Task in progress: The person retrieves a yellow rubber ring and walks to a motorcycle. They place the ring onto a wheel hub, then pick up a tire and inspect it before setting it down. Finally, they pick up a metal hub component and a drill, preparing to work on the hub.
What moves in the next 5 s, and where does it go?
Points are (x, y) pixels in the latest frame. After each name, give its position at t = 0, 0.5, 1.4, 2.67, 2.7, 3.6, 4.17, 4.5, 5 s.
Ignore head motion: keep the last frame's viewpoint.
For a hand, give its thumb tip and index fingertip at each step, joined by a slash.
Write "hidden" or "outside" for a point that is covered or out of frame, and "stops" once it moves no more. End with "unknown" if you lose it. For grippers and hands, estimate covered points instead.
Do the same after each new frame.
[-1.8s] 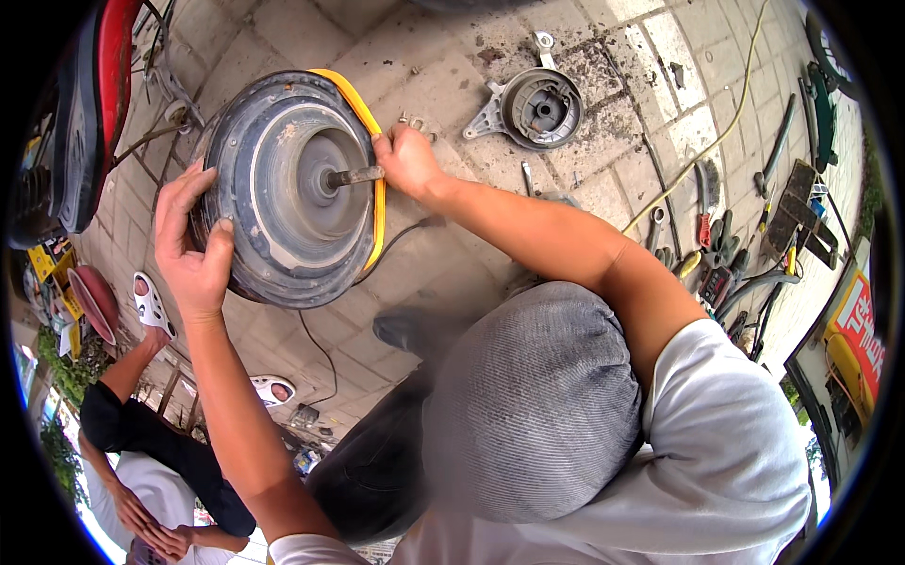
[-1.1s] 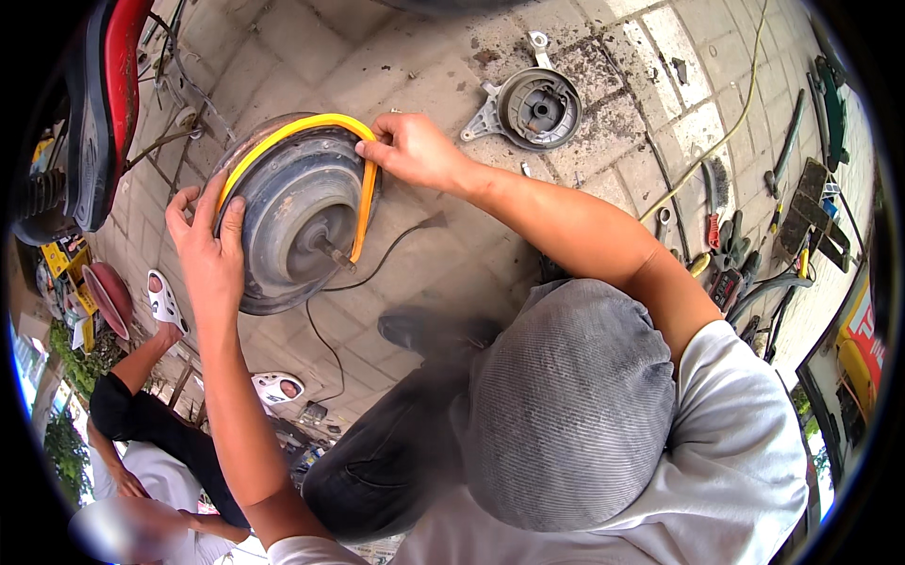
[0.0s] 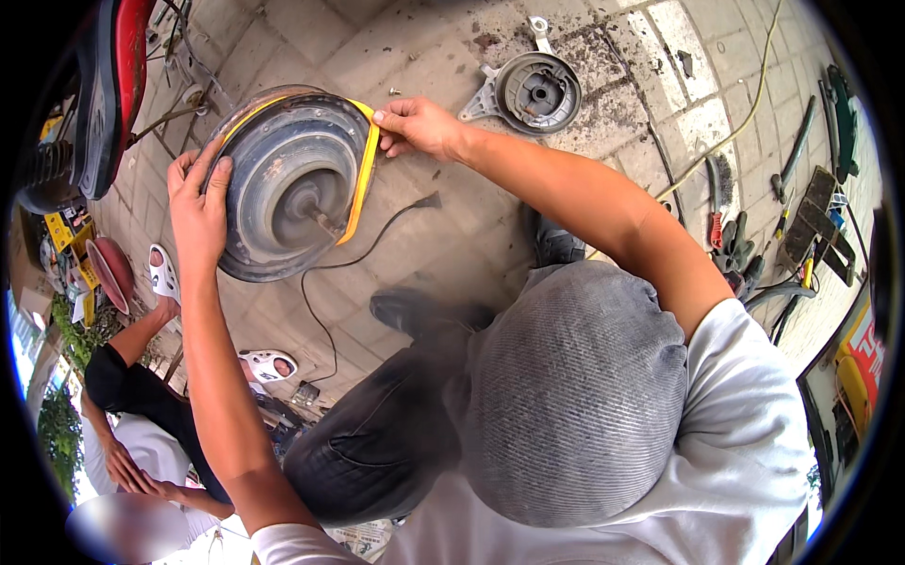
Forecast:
yellow rubber ring: (366, 153) (369, 155) (267, 116) (339, 244) (341, 243) (328, 254) (336, 257) (341, 264) (346, 257)
grey metal wheel hub: (290, 185) (289, 182) (288, 185) (336, 239) (336, 239) (325, 251) (331, 243) (338, 243) (339, 241)
left hand: (225, 161)/(217, 141) (223, 145)/(217, 128) (217, 178)/(210, 154) (301, 286)/(289, 277) (300, 285)/(289, 277) (293, 284)/(285, 275) (319, 284)/(326, 259) (327, 283)/(322, 269) (326, 272)/(323, 257)
right hand: (372, 119)/(374, 134) (366, 157)/(377, 168) (379, 165)/(372, 166) (419, 202)/(396, 184) (422, 203)/(396, 183) (385, 228)/(367, 214) (391, 248)/(359, 229) (392, 258)/(368, 245) (386, 255)/(369, 238)

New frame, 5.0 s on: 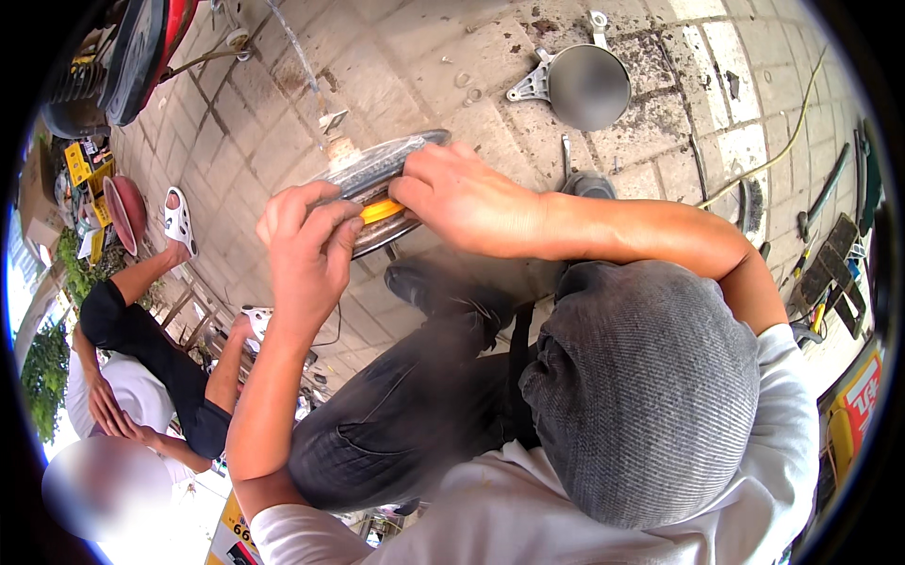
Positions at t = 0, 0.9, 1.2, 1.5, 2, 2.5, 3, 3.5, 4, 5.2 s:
yellow rubber ring: (378, 210) (353, 222) (367, 212) (363, 217) (366, 216) (363, 220) (358, 223) (356, 221) (357, 224) (373, 198)
grey metal wheel hub: (373, 194) (343, 207) (357, 200) (363, 202) (360, 205) (358, 206) (355, 209) (353, 209) (352, 211) (363, 195)
left hand: (354, 223)/(354, 207) (313, 246)/(276, 252) (337, 226)/(297, 241) (269, 224)/(254, 192) (293, 251)/(290, 239) (289, 253)/(285, 240) (281, 253)/(279, 242) (284, 259)/(279, 243) (297, 269)/(286, 249) (308, 255)/(304, 242)
right hand: (420, 216)/(405, 196) (408, 178)/(408, 175) (423, 175)/(424, 167) (452, 213)/(433, 162) (463, 206)/(435, 133) (452, 224)/(404, 144) (440, 226)/(385, 151) (434, 220)/(383, 148) (433, 219)/(383, 147) (437, 202)/(399, 131)

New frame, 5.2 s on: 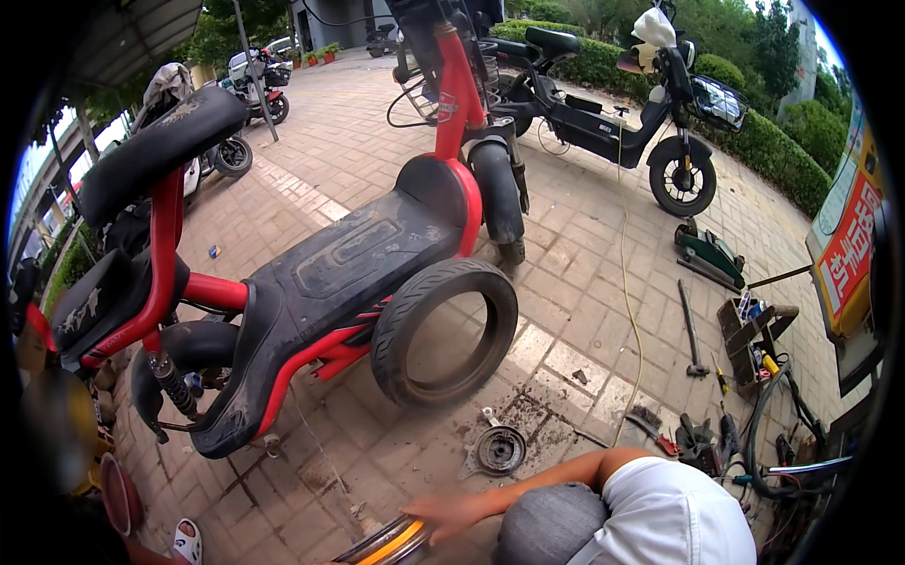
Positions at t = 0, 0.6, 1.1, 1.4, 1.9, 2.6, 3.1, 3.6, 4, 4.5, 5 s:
left hand: outside outside outside outside outside outside outside outside outside (367, 562)/(363, 557) (369, 559)/(368, 551)
right hand: (432, 542)/(397, 508) (436, 539)/(399, 504) (440, 537)/(402, 503) (438, 538)/(399, 503) (437, 537)/(394, 502) (435, 536)/(394, 502) (429, 535)/(393, 503) (430, 535)/(392, 503) (422, 538)/(380, 515) (412, 544)/(383, 524) (410, 553)/(377, 525)

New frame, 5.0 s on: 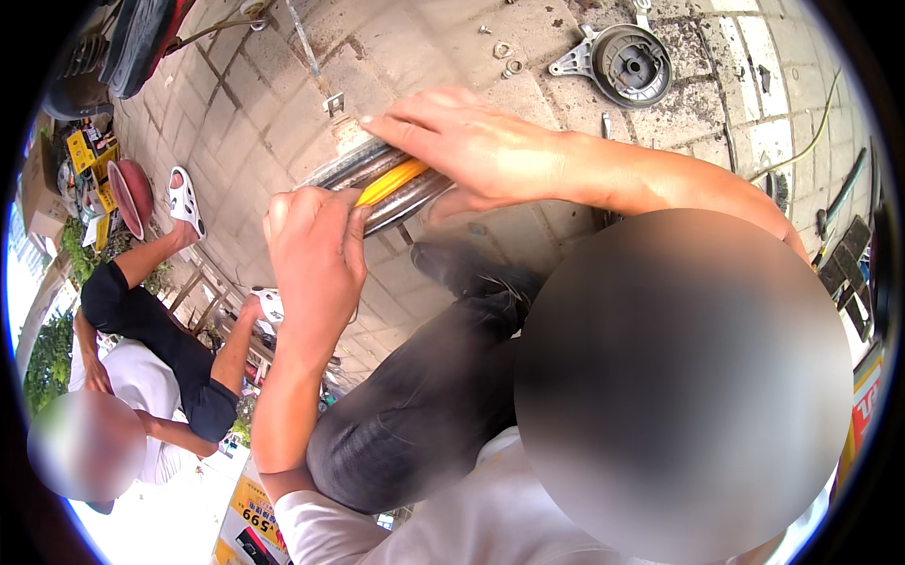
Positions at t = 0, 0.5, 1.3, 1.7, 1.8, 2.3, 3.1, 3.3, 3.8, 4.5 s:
yellow rubber ring: (390, 182) (368, 171) (364, 187) (346, 198) (339, 204) (352, 198) (373, 184) stops
grey metal wheel hub: (382, 179) (372, 175) (363, 187) (350, 191) (341, 199) (351, 195) (372, 184) stops
left hand: (360, 207)/(361, 191) (321, 213)/(315, 204) (346, 207)/(347, 190) (333, 223)/(313, 181) (351, 229)/(302, 169) (361, 209)/(321, 159) (350, 212)/(308, 170) (347, 214)/(308, 169) (345, 212)/(310, 168) (358, 211)/(311, 173)
right hand: (438, 196)/(393, 131) (449, 148)/(404, 114) (386, 180)/(376, 168) (393, 184)/(385, 169) (393, 185)/(386, 170) (383, 200)/(380, 180) (440, 168)/(446, 145) (446, 164)/(452, 142) (453, 161)/(459, 140) (436, 163)/(446, 138)

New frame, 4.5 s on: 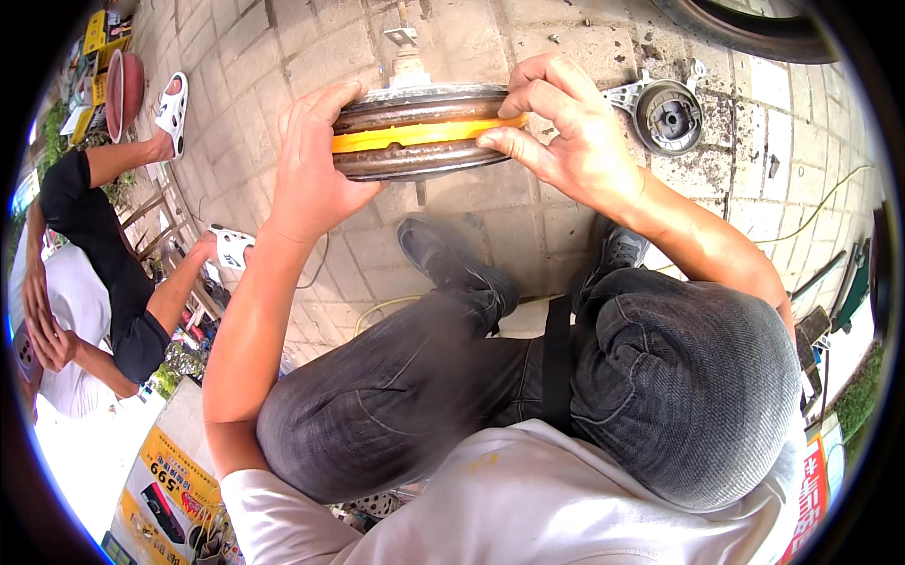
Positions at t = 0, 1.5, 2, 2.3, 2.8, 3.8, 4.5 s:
left hand: (382, 160)/(360, 99) (410, 185)/(434, 124) (394, 178)/(415, 135) (395, 173)/(423, 121) (401, 180)/(427, 145) (416, 172)/(413, 121) (411, 162)/(417, 121)
right hand: (494, 134)/(513, 114) (486, 150)/(477, 137) (488, 161)/(441, 131) (483, 159)/(441, 139) (480, 161)/(468, 141) (471, 150)/(488, 129) (475, 149)/(493, 132)

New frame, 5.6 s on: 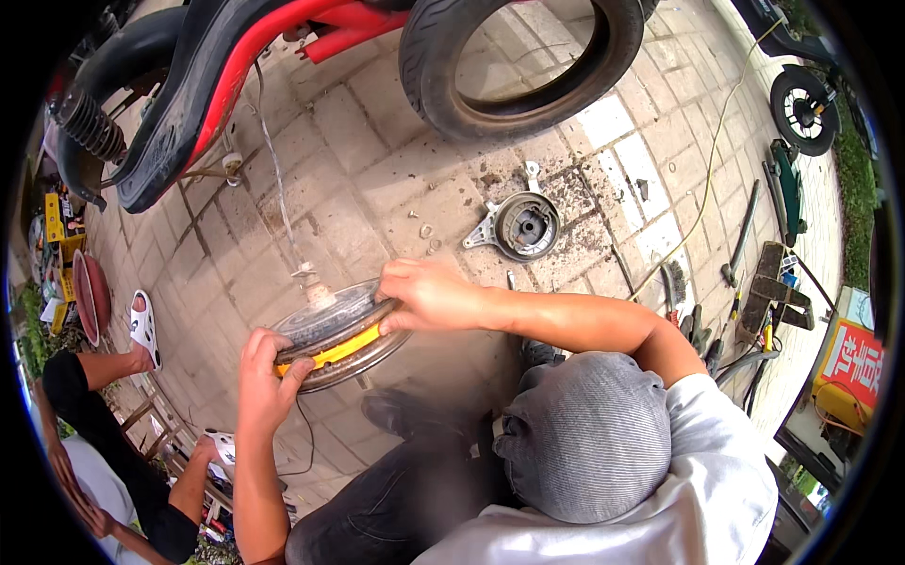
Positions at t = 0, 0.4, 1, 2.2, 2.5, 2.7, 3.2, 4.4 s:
yellow rubber ring: (337, 352) (355, 314) (290, 258) (306, 255) stops
grey metal wheel hub: (337, 336) (348, 321) (341, 249) (356, 238) stops
black rubber tire: (523, 49) (523, 49) (523, 49) (533, 87) (524, 83) (511, 78) (478, 98) (488, 116)
left hand: (309, 364)/(288, 350) (308, 334)/(285, 343) (270, 226)/(277, 249) (557, 189)/(469, 101) (577, 162)/(495, 98) (562, 157)/(473, 97) (525, 174)/(433, 113) (552, 253)/(454, 149)
right hand: (388, 330)/(384, 298) (422, 262)/(425, 240) (563, 222)/(567, 215) (700, 58)/(645, 6) (667, 94)/(573, 22) (621, 114)/(525, 48) (556, 181)/(465, 138) (611, 141)/(506, 93)

